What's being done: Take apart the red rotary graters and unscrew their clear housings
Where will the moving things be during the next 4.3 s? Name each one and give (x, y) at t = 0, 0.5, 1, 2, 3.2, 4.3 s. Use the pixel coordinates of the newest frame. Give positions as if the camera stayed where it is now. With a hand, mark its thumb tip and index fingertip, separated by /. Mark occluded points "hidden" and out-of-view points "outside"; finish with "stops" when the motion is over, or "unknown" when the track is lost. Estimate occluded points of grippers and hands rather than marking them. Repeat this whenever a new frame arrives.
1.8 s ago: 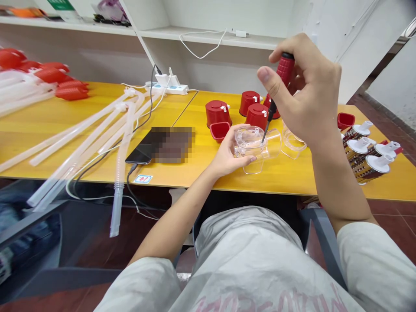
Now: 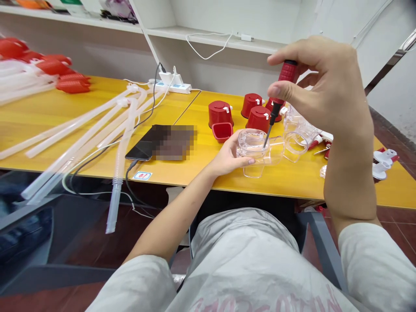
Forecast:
red and black screwdriver: (279, 99) (279, 99) (277, 98) (277, 98) (283, 97) (282, 85)
right hand: (264, 94)/(263, 68) (267, 97)/(266, 53) (269, 101)/(263, 53) (268, 93)/(270, 55) (278, 96)/(274, 56) (276, 86)/(280, 45)

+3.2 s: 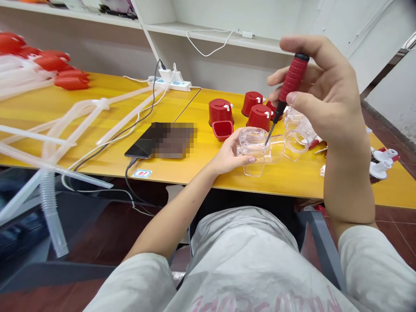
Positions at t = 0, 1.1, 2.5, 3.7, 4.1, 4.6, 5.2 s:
red and black screwdriver: (286, 94) (285, 83) (277, 88) (277, 94) (277, 93) (281, 95) (284, 91)
left hand: (256, 165)/(257, 131) (256, 165)/(257, 131) (259, 164)/(255, 131) (246, 167)/(256, 137) (248, 162)/(258, 134) (244, 137)/(245, 121) (269, 169)/(251, 117)
right hand: (281, 94)/(277, 52) (278, 83)/(283, 41) (270, 75)/(282, 69) (265, 105)/(272, 74) (274, 81)/(257, 62) (270, 90)/(267, 55) (271, 84)/(286, 68)

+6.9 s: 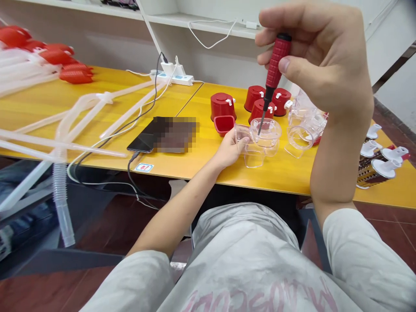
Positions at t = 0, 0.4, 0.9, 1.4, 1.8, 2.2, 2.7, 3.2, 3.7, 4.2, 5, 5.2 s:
red and black screwdriver: (273, 78) (269, 78) (265, 77) (263, 77) (265, 77) (261, 76) (266, 78) (260, 76) (282, 63) (279, 76) (282, 79) (282, 82)
clear plastic grater housing: (259, 141) (259, 140) (258, 140) (255, 139) (254, 139) (254, 140) (255, 140) (255, 140) (251, 140) (247, 140) stops
left hand: (252, 137)/(248, 134) (252, 138)/(248, 134) (252, 136)/(249, 134) (250, 137)/(248, 134) (250, 137)/(247, 135) (249, 137)/(246, 133) (249, 137)/(247, 133) (250, 137)/(247, 134) (249, 139)/(242, 137) (245, 142)/(237, 137) (239, 146)/(247, 139) (238, 145)/(246, 139)
right hand: (273, 70)/(258, 15) (272, 73)/(268, 13) (261, 73)/(252, 36) (245, 76)/(249, 51) (255, 76)/(247, 47) (257, 77)/(239, 16) (269, 77)/(252, 22) (252, 84)/(243, 39) (281, 68)/(275, 1) (279, 77)/(267, 38) (265, 92)/(269, 49) (264, 102)/(268, 59)

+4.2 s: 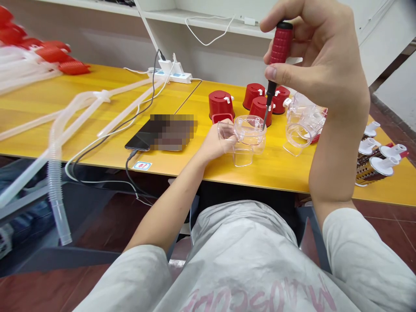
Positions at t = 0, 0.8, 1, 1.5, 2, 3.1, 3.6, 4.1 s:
red and black screwdriver: (274, 72) (277, 75) (276, 79) (275, 82) (275, 83) (273, 87) (269, 86) (268, 85)
left hand: (243, 140)/(234, 136) (237, 144)/(245, 137) (236, 143)/(244, 137) (242, 142)/(244, 139) (246, 143)/(246, 137) (245, 143)/(247, 136) unknown
right hand: (275, 74)/(261, 33) (260, 88)/(264, 44) (259, 98)/(262, 55) (265, 87)/(270, 64) (263, 83)/(285, 71) (259, 73)/(283, 72) (260, 62)/(272, 68) (268, 78)/(248, 49)

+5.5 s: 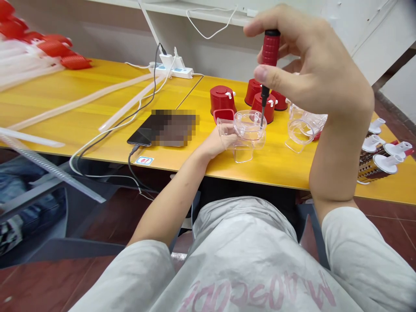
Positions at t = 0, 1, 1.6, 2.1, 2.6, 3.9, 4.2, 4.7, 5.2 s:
red and black screwdriver: (267, 76) (271, 75) (272, 73) (274, 75) (282, 76) (267, 66) stops
right hand: (262, 77)/(241, 42) (274, 75)/(251, 11) (265, 74)/(249, 36) (270, 81)/(252, 42) (271, 74)/(266, 43) (265, 68)/(262, 41) (254, 69)/(272, 43) (250, 54)/(272, 49) (252, 49)/(251, 36)

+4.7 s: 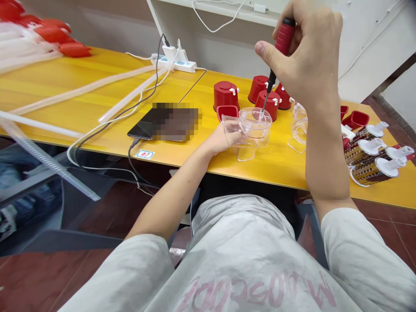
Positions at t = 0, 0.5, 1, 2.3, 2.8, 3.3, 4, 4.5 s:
right hand: (260, 50)/(284, 45) (262, 44)/(262, 31) (260, 52)/(261, 23) (272, 47)/(264, 6) (279, 40)/(266, 14) (276, 48)/(267, 19) (281, 45)/(269, 13) (273, 51)/(269, 18)

